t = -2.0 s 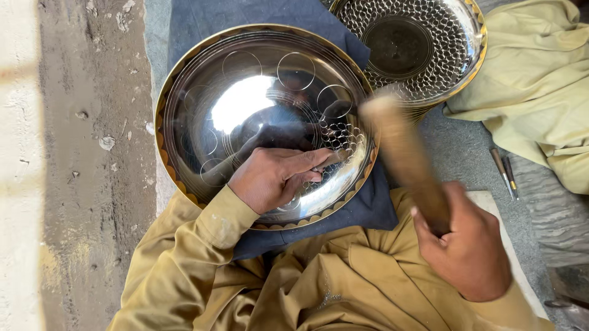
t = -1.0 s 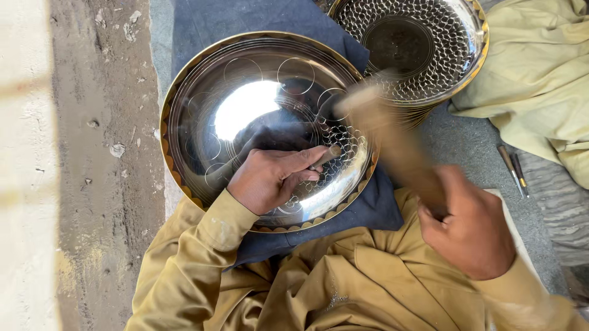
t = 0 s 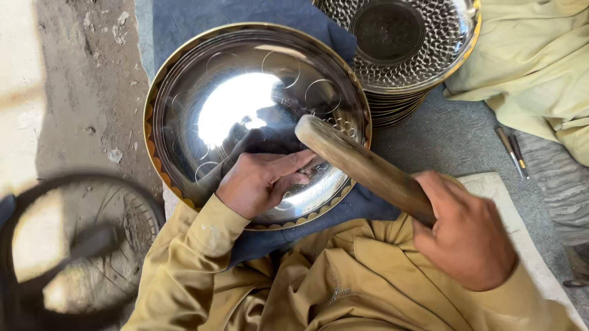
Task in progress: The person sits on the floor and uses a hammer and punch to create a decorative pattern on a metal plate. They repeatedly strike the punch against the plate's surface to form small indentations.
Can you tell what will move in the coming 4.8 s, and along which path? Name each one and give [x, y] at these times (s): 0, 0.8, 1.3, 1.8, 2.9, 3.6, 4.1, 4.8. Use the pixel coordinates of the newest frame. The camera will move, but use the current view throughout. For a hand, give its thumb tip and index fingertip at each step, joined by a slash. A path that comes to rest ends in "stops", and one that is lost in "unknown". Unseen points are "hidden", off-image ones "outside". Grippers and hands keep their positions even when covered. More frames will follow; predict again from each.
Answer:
wooden mallet stick: [377, 175] [373, 172] [305, 145] [362, 173] [299, 138] [385, 179] [384, 194] [300, 151]
metal punch: [306, 166] [305, 168] [260, 173] [301, 169] [256, 174] [305, 175] [298, 168] [254, 176]
left hand: [297, 180]/[314, 149] [288, 181]/[310, 154] [279, 176]/[266, 174] [289, 182]/[307, 152] [276, 179]/[260, 174] [292, 188]/[306, 164] [290, 187]/[307, 158] [268, 184]/[255, 171]
right hand: [409, 215]/[419, 190] [399, 198]/[414, 173] [386, 162]/[367, 135] [402, 214]/[411, 182] [375, 163]/[358, 129] [395, 226]/[403, 198] [367, 226]/[386, 220] [373, 169]/[358, 138]

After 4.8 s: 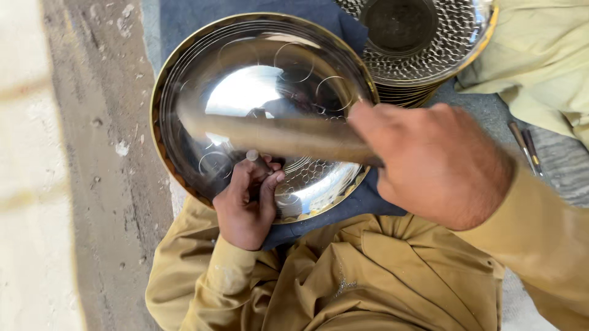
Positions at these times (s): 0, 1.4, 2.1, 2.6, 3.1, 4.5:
wooden mallet stick: [308, 139] [376, 155] [305, 146] [293, 127] [348, 167] [312, 132]
metal punch: [261, 165] [289, 159] [260, 176] [257, 168] [294, 171] [245, 182]
left hand: [276, 172]/[263, 160] [285, 181]/[291, 150] [271, 174]/[259, 160] [279, 177]/[265, 163] [293, 183]/[299, 159] [266, 182]/[245, 181]
right hand: [385, 158]/[370, 126] [387, 202]/[404, 181] [372, 150]/[346, 131] [362, 130]/[346, 115] [394, 206]/[397, 173] [302, 136]/[288, 109]

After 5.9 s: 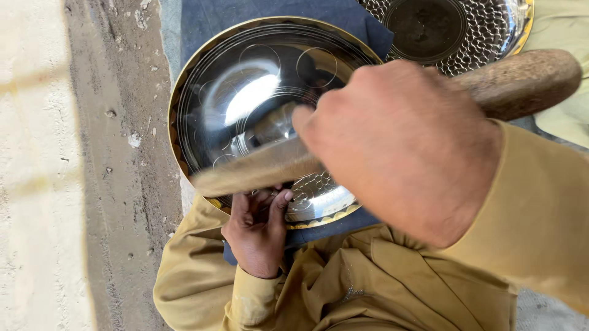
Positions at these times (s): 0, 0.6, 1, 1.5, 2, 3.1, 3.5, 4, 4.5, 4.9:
wooden mallet stick: [345, 136] [319, 139] [376, 175] [401, 173] [364, 126] [298, 141] [311, 132] [359, 143] [363, 137] [367, 149]
metal punch: [264, 193] [272, 176] [310, 176] [286, 163] [234, 190] [257, 189] [259, 189] [268, 190] [274, 182] [286, 172]
left hand: [285, 193]/[268, 185] [290, 192]/[276, 169] [304, 194]/[313, 167] [292, 183]/[287, 158] [264, 200]/[239, 177] [280, 190]/[261, 191] [285, 193]/[266, 190] [292, 191]/[266, 182] [295, 190]/[273, 173] [303, 190]/[291, 163]
right hand: [347, 147]/[342, 129] [403, 156]/[385, 131] [417, 218]/[420, 181] [394, 218]/[416, 205] [382, 175]/[410, 147] [311, 135]/[308, 122] [318, 122]/[302, 94] [402, 151]/[373, 124] [412, 149]/[389, 127] [433, 171]/[400, 133]

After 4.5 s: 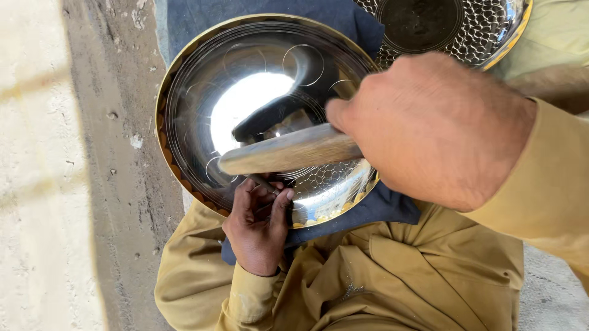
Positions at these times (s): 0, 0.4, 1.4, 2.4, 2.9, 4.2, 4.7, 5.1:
wooden mallet stick: [350, 138] [356, 150] [386, 200] [396, 201] [408, 188] [360, 158] [405, 185] [421, 192]
metal punch: [266, 186] [278, 175] [326, 193] [336, 197] [330, 190] [283, 178] [328, 190] [330, 188]
left hand: [287, 193]/[264, 177] [295, 192]/[282, 166] [314, 211]/[339, 184] [308, 208]/[341, 191] [307, 211]/[329, 181] [292, 194]/[288, 168] [308, 204]/[335, 182] [312, 204]/[331, 178]
right hand: [398, 148]/[375, 127] [422, 170]/[388, 132] [377, 239]/[398, 233] [391, 242]/[410, 222] [399, 225]/[415, 212] [422, 180]/[392, 145] [406, 231]/[423, 210] [406, 227]/[428, 223]

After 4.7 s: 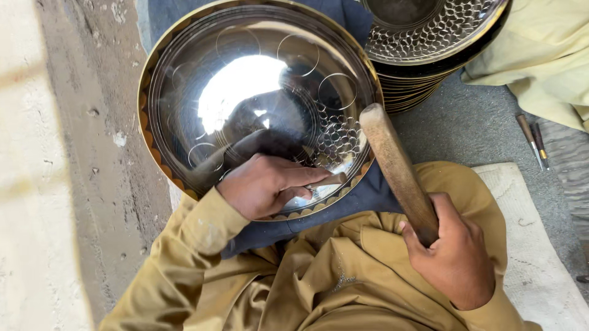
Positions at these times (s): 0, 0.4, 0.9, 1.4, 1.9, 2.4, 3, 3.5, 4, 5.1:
wooden mallet stick: [402, 177] [418, 185] [380, 155] [339, 114] [352, 127] [389, 148] [416, 185] [344, 137] [296, 110] [390, 187]
metal punch: [325, 181] [328, 179] [306, 169] [257, 177] [270, 173] [292, 153] [331, 177] [270, 168] [247, 179] [323, 168]
left hand: [305, 195]/[332, 173] [308, 195]/[328, 169] [300, 184]/[304, 156] [282, 181]/[263, 180] [287, 183]/[272, 171] [298, 178]/[299, 147] [296, 190]/[329, 168] [280, 177]/[269, 161] [277, 178]/[258, 175] [294, 180]/[333, 168]
right hand: [402, 223]/[419, 203] [402, 220]/[424, 216] [409, 201]/[413, 169] [375, 118]/[346, 90] [409, 130]/[383, 115] [408, 200]/[424, 172] [404, 218]/[420, 204] [400, 152]/[372, 121] [346, 115]/[315, 80] [403, 224]/[415, 199]

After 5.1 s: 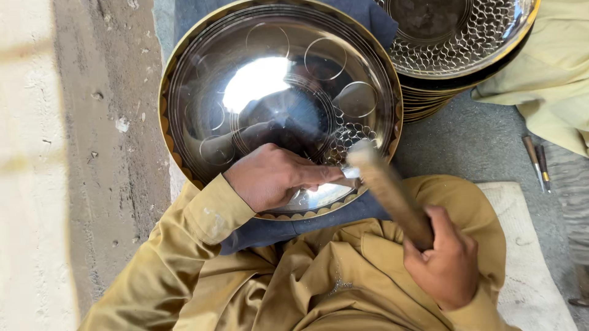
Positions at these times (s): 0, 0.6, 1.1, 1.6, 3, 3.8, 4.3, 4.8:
wooden mallet stick: [394, 198] [347, 138] [354, 131] [344, 114] [336, 121] [316, 121] [414, 204] [451, 206]
metal punch: [331, 175] [281, 169] [260, 185] [244, 174] hidden [254, 170] [156, 229] [189, 226]
left hand: [301, 184]/[342, 175] [290, 177]/[284, 159] [284, 181]/[258, 173] [275, 171]/[255, 160] [274, 180]/[250, 169] [281, 170]/[262, 165] [188, 223]/[157, 208] [215, 227]/[190, 205]
right hand: [404, 235]/[417, 210] [407, 152]/[380, 124] [341, 159]/[341, 143] [320, 104]/[323, 81] [322, 172]/[326, 139] [338, 122]/[332, 102] [432, 208]/[431, 202] [473, 210]/[467, 198]

